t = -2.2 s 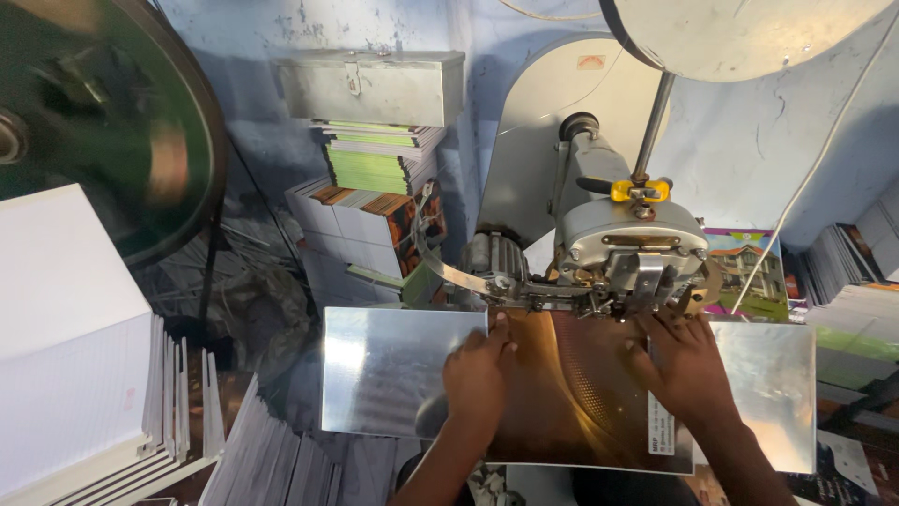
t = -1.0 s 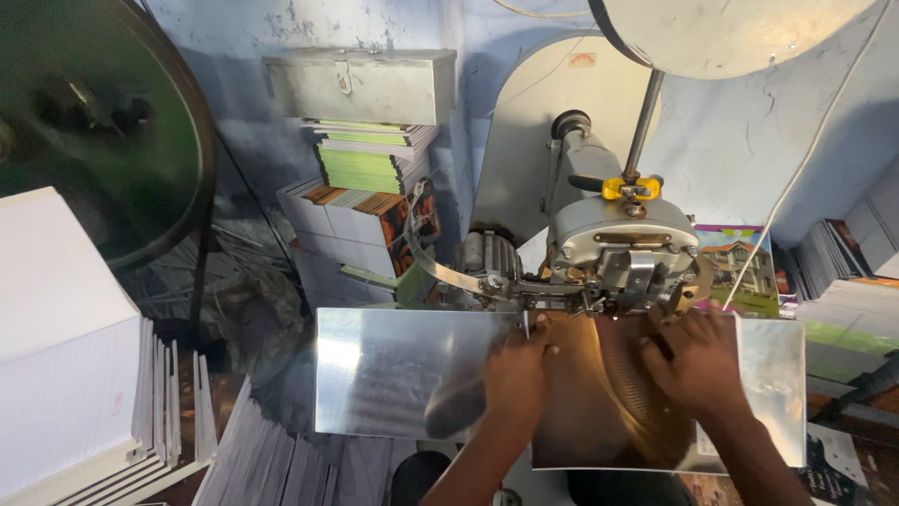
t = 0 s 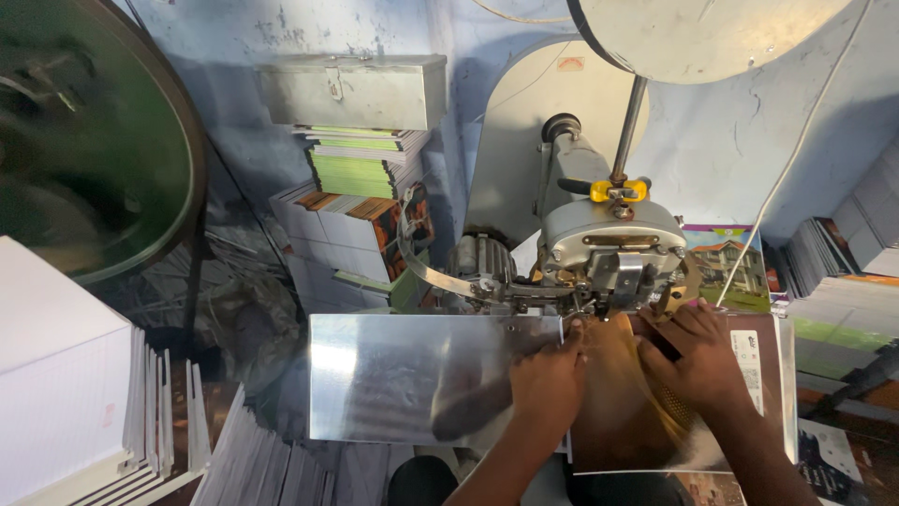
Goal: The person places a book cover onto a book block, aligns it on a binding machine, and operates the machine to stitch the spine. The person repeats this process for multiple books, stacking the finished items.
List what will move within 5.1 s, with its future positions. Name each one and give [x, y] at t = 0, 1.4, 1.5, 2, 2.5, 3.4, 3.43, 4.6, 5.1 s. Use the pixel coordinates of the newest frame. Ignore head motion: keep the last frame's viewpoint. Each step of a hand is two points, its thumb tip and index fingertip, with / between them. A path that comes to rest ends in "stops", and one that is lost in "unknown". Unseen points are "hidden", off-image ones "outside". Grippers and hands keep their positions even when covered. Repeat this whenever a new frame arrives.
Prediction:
brown noteX notebook: [674, 392] [696, 398] [716, 396] [798, 391] outside outside outside outside outside
left hand: [584, 361]/[579, 323] [617, 406]/[601, 346] [638, 417]/[621, 362] [763, 410]/[732, 371] [892, 412]/[882, 399] [847, 356]/[836, 354] [846, 357]/[834, 356] [771, 379]/[738, 341] [762, 390]/[727, 347]
right hand: [643, 346]/[644, 314] [689, 365]/[689, 298] [703, 363]/[703, 291] [786, 372]/[809, 348] outside outside outside outside outside

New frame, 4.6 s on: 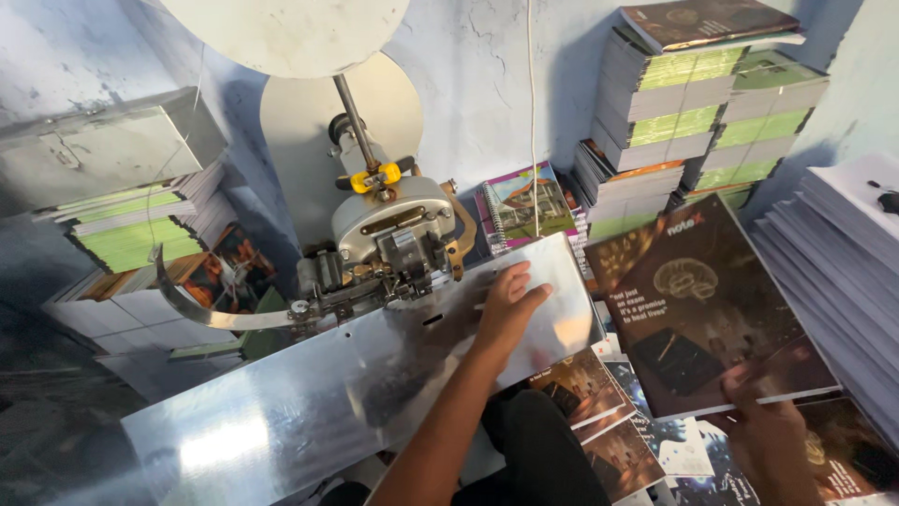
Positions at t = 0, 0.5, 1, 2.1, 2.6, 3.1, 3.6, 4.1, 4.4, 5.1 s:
brown noteX notebook: [707, 309] [660, 359] hidden [619, 412] hidden hidden hidden hidden hidden hidden
left hand: [547, 289]/[526, 266] [544, 301]/[522, 274] [542, 305]/[519, 276] [406, 354]/[395, 329] [289, 403]/[271, 376] [123, 473]/[87, 456] outside outside outside outside
right hand: [735, 382]/[734, 374] [685, 406]/[687, 398] [623, 366]/[673, 351] [422, 358]/[409, 322] [377, 374]/[361, 335] [371, 378]/[353, 337] stops

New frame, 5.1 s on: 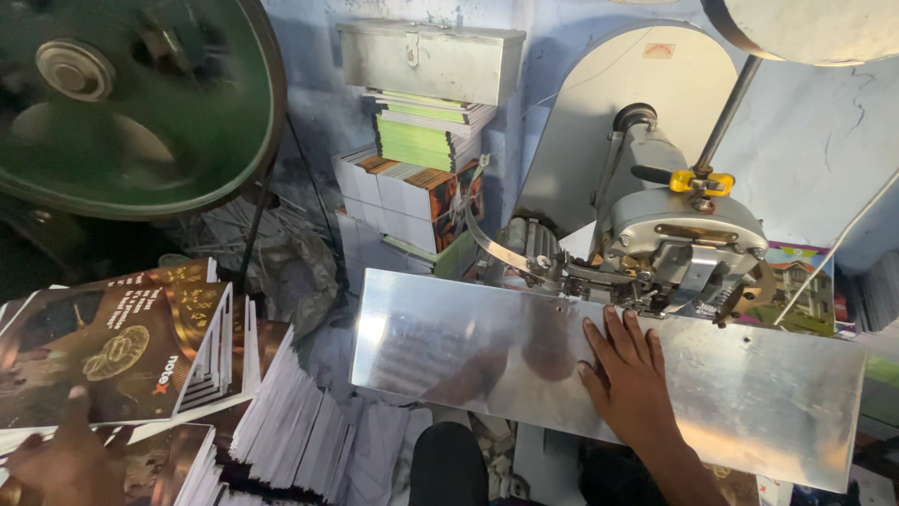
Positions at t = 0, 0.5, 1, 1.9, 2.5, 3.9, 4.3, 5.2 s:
brown noteX notebook: [107, 351] [111, 360] [156, 353] [424, 374] [464, 382] [444, 377] [418, 381] [346, 357]
left hand: [84, 398]/[32, 430] [84, 401]/[44, 399] [130, 355]/[115, 322] [376, 360]/[411, 323] [439, 329]/[461, 295] [341, 368]/[346, 353] [331, 431]/[335, 394] [252, 408]/[263, 388]
right hand: [583, 368]/[588, 323] [584, 368]/[589, 324] [584, 371]/[590, 323] [531, 394]/[551, 313] [544, 387]/[531, 370] [533, 384]/[519, 365] [513, 373]/[499, 355] [479, 428]/[455, 401]

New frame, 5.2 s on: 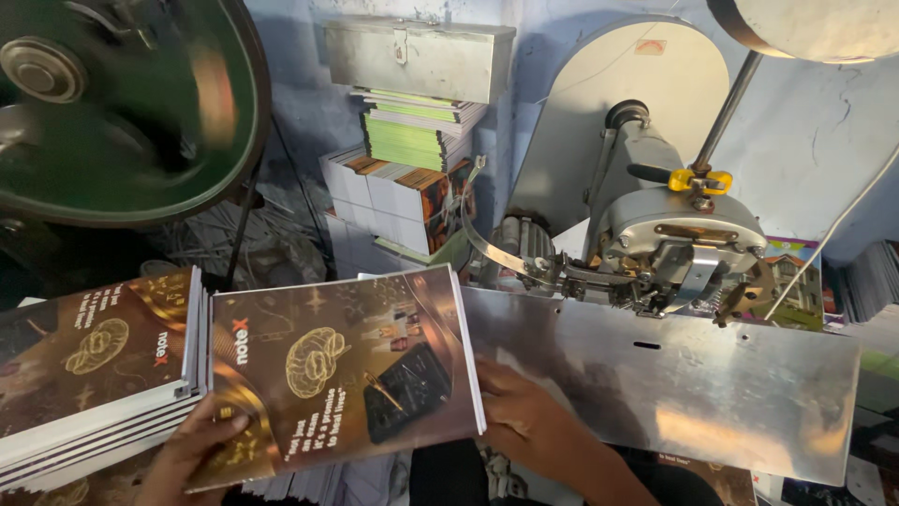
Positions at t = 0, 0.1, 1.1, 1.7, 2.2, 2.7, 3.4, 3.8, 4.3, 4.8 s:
brown noteX notebook: [340, 368] [335, 367] [419, 337] [452, 358] [502, 368] [562, 381] [578, 379] [583, 381] [590, 381] [625, 389]
left hand: [241, 419]/[252, 398] [225, 408]/[237, 385] [318, 267]/[332, 280] [380, 304]/[376, 313] [424, 309]/[413, 317] [477, 319]/[462, 321] [493, 323]/[478, 326] [497, 322]/[481, 327] [502, 327]/[502, 293] [538, 332]/[547, 312]
right hand: [476, 435]/[451, 409] [464, 438]/[444, 420] [508, 319]/[498, 322] [540, 326]/[555, 352] [590, 334]/[608, 365] [651, 343]/[667, 367] [666, 354]/[680, 314] [671, 354]/[687, 314] [675, 357]/[687, 315] [672, 365]/[682, 322]

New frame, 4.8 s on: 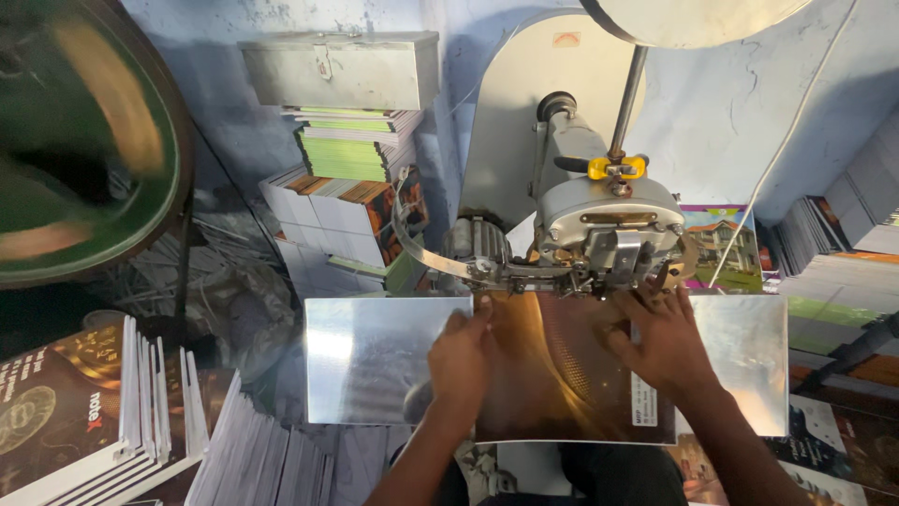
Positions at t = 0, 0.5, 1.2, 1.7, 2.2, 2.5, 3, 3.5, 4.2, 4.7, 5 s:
brown noteX notebook: [573, 367] [606, 366] [615, 366] [655, 366] [670, 368] [673, 369] [676, 369] [721, 374] [846, 379] [875, 341] [863, 332]
left hand: [484, 325]/[490, 304] [513, 327]/[518, 304] [522, 322]/[529, 303] [553, 332]/[565, 310] [575, 334]/[575, 305] [577, 335]/[579, 305] [582, 357]/[579, 305] [643, 387]/[632, 344] [867, 390]/[792, 423] [846, 363]/[832, 335] [794, 321]/[793, 306]
right hand: [613, 336]/[618, 293] [644, 332]/[648, 290] [644, 328]/[661, 298] [612, 320]/[617, 282] [626, 323]/[632, 286] [627, 324]/[632, 286] [669, 349]/[677, 297] [710, 334]/[712, 292] [873, 393]/[863, 366] [819, 429]/[850, 381] [833, 434]/outside

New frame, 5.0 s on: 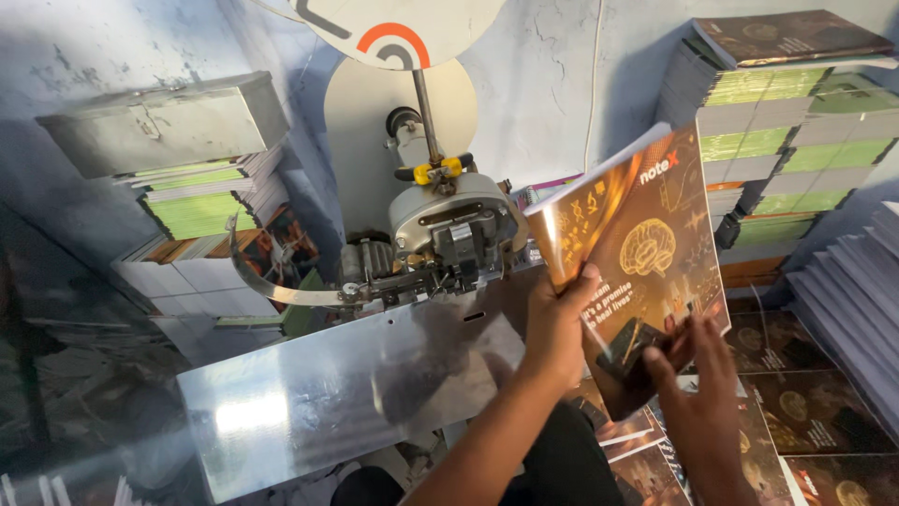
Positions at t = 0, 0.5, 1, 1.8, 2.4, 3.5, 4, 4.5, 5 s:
brown noteX notebook: [635, 267] [664, 263] [718, 287] [689, 355] [715, 439] [648, 425] hidden hidden hidden
left hand: [589, 272]/[591, 258] [589, 271]/[582, 258] [559, 281]/[547, 261] [549, 326]/[537, 304] [548, 335]/[536, 311] [416, 364]/[411, 342] [342, 382]/[330, 355] [244, 391]/[230, 367] [121, 389]/[121, 369]
right hand: [649, 355]/[697, 319] [712, 370]/[710, 368] [745, 369]/[753, 360] [713, 400]/[707, 414] [643, 395]/[664, 397] [468, 355]/[466, 320] [379, 379]/[366, 346] [294, 383]/[274, 342] [285, 380]/[265, 341]

